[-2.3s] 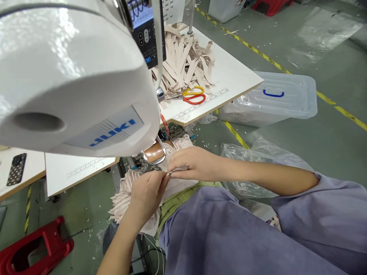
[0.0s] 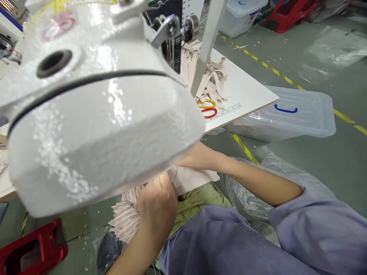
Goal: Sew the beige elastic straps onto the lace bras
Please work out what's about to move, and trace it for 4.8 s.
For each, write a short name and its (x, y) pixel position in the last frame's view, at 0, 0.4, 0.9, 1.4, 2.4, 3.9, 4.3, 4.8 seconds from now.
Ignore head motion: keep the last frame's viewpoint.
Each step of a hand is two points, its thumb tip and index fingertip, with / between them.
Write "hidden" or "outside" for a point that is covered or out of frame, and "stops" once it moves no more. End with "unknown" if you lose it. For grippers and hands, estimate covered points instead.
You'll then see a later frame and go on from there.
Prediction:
red and yellow scissors: (206, 109) (206, 109) (206, 109) (206, 109) (206, 109) (196, 117) (199, 210) (176, 218)
beige lace bra: (189, 178) (190, 176) (186, 178) (182, 180) (155, 230) (184, 191) (181, 205) (176, 203)
beige elastic strap: hidden hidden hidden hidden (131, 204) (158, 207) (161, 212) (163, 213)
left hand: (197, 178)/(199, 171) (198, 177)/(199, 167) (195, 179)/(197, 168) (191, 182)/(193, 171) (168, 204)/(167, 200) (190, 190)/(194, 197) (189, 189)/(196, 194) (193, 193)/(198, 196)
right hand: (206, 155)/(195, 152) (207, 156)/(194, 151) (208, 155)/(196, 147) (207, 158)/(199, 144) (178, 193)/(180, 193) (235, 112)/(232, 106) (248, 195)/(238, 180) (223, 198)/(215, 189)

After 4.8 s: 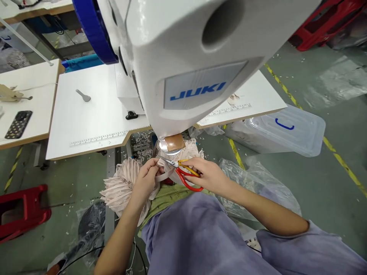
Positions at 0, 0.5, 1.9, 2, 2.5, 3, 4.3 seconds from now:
red and yellow scissors: (183, 172) (182, 173) (229, 88) stops
beige lace bra: (177, 170) (177, 168) (191, 171) (198, 175) (197, 149) (195, 142) (191, 139)
beige elastic strap: (163, 175) (164, 175) (186, 156) (193, 154) (180, 132) hidden hidden
left hand: (194, 163)/(198, 167) (196, 159)/(199, 165) (219, 168)/(217, 171) (226, 166)/(223, 173) (210, 155)/(211, 146) (206, 147)/(207, 140) (200, 149)/(201, 142)
right hand: (221, 174)/(215, 165) (220, 178)/(214, 165) (227, 188)/(218, 169) (230, 163)/(221, 166) (219, 125)/(222, 127) (213, 117)/(209, 115) (210, 118)/(209, 118)

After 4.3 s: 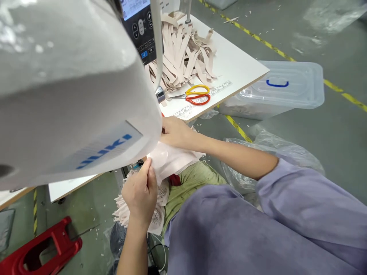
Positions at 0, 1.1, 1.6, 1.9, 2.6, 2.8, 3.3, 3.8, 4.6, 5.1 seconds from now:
beige lace bra: (173, 160) (176, 153) (178, 184) (187, 187) (181, 187) (196, 169) (203, 185) (188, 190) (186, 200) (193, 190)
beige elastic strap: hidden hidden (183, 169) (199, 203) (132, 182) hidden hidden hidden hidden hidden
beige elastic strap: hidden hidden hidden hidden hidden hidden hidden (166, 78) (181, 169) (175, 168)
left hand: (185, 168)/(185, 159) (193, 167)/(194, 159) (210, 188)/(200, 175) (207, 186)/(209, 189) (175, 191)/(176, 198) (194, 170)/(183, 163) (225, 173)/(219, 184) (208, 173)/(207, 184) (209, 182)/(205, 196) (213, 180)/(213, 179)
right hand: (184, 133)/(185, 132) (193, 128)/(194, 129) (216, 180)/(214, 177) (228, 202)/(225, 207) unknown

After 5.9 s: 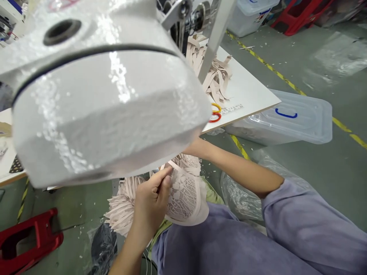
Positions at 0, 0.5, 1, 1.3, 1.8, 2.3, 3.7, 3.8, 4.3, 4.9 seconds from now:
beige lace bra: (186, 197) (185, 190) (185, 190) (185, 188) (186, 182) (184, 169) (186, 170) (188, 170) (190, 166) (183, 166)
left hand: (201, 176)/(206, 167) (199, 170)/(202, 163) (199, 170)/(202, 160) (199, 170)/(202, 159) (200, 168)/(202, 162) (197, 173)/(200, 167) (213, 175)/(205, 158) (213, 174)/(206, 157) (212, 173)/(206, 156) (189, 170)/(180, 158)

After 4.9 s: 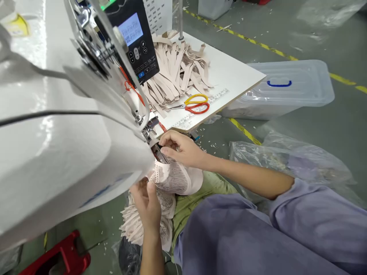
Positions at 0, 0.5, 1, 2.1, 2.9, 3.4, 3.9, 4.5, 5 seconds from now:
beige lace bra: (178, 178) (174, 185) (173, 182) (188, 210) (186, 212) (187, 213) (176, 202) (161, 210) (152, 211)
beige elastic strap: hidden hidden hidden (142, 197) (111, 253) (166, 210) (184, 212) (174, 213) (163, 206)
left hand: (185, 180)/(174, 169) (195, 181)/(190, 175) (195, 183)/(195, 184) (146, 201)/(148, 211) (123, 212)/(133, 211) (206, 199)/(208, 208) unknown
right hand: (196, 149)/(197, 145) (201, 169)/(204, 158) (201, 171)/(202, 157) (234, 190)/(232, 191) (230, 175)/(230, 172) (206, 201)/(206, 198) (213, 180)/(213, 180) (213, 209)/(211, 200) (217, 184)/(217, 184)

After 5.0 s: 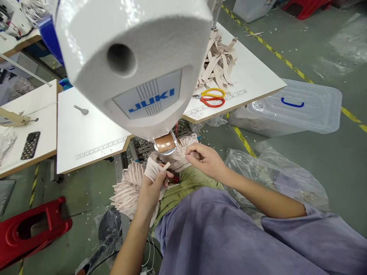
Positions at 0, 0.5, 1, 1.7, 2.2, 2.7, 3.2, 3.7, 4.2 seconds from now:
beige lace bra: (156, 168) (163, 166) (164, 164) (167, 160) (174, 158) (174, 154) (173, 155) (164, 158) (166, 143)
beige elastic strap: (166, 167) (174, 165) (180, 165) hidden hidden (191, 153) (188, 151) (178, 141) (172, 132)
left hand: (202, 168)/(204, 169) (207, 165)/(204, 158) (213, 168)/(211, 165) (210, 165)/(210, 170) (219, 168)/(220, 171) (219, 166)/(218, 166) (213, 160)/(211, 159) (192, 193)/(179, 156) (200, 163)/(204, 146)
right hand: (220, 159)/(219, 160) (210, 164)/(206, 164) (215, 168)/(214, 169) (222, 160)/(217, 160) (226, 166)/(222, 162) (221, 166)/(218, 168) (219, 161)/(217, 162) (212, 153)/(213, 155) (207, 142)/(216, 142)

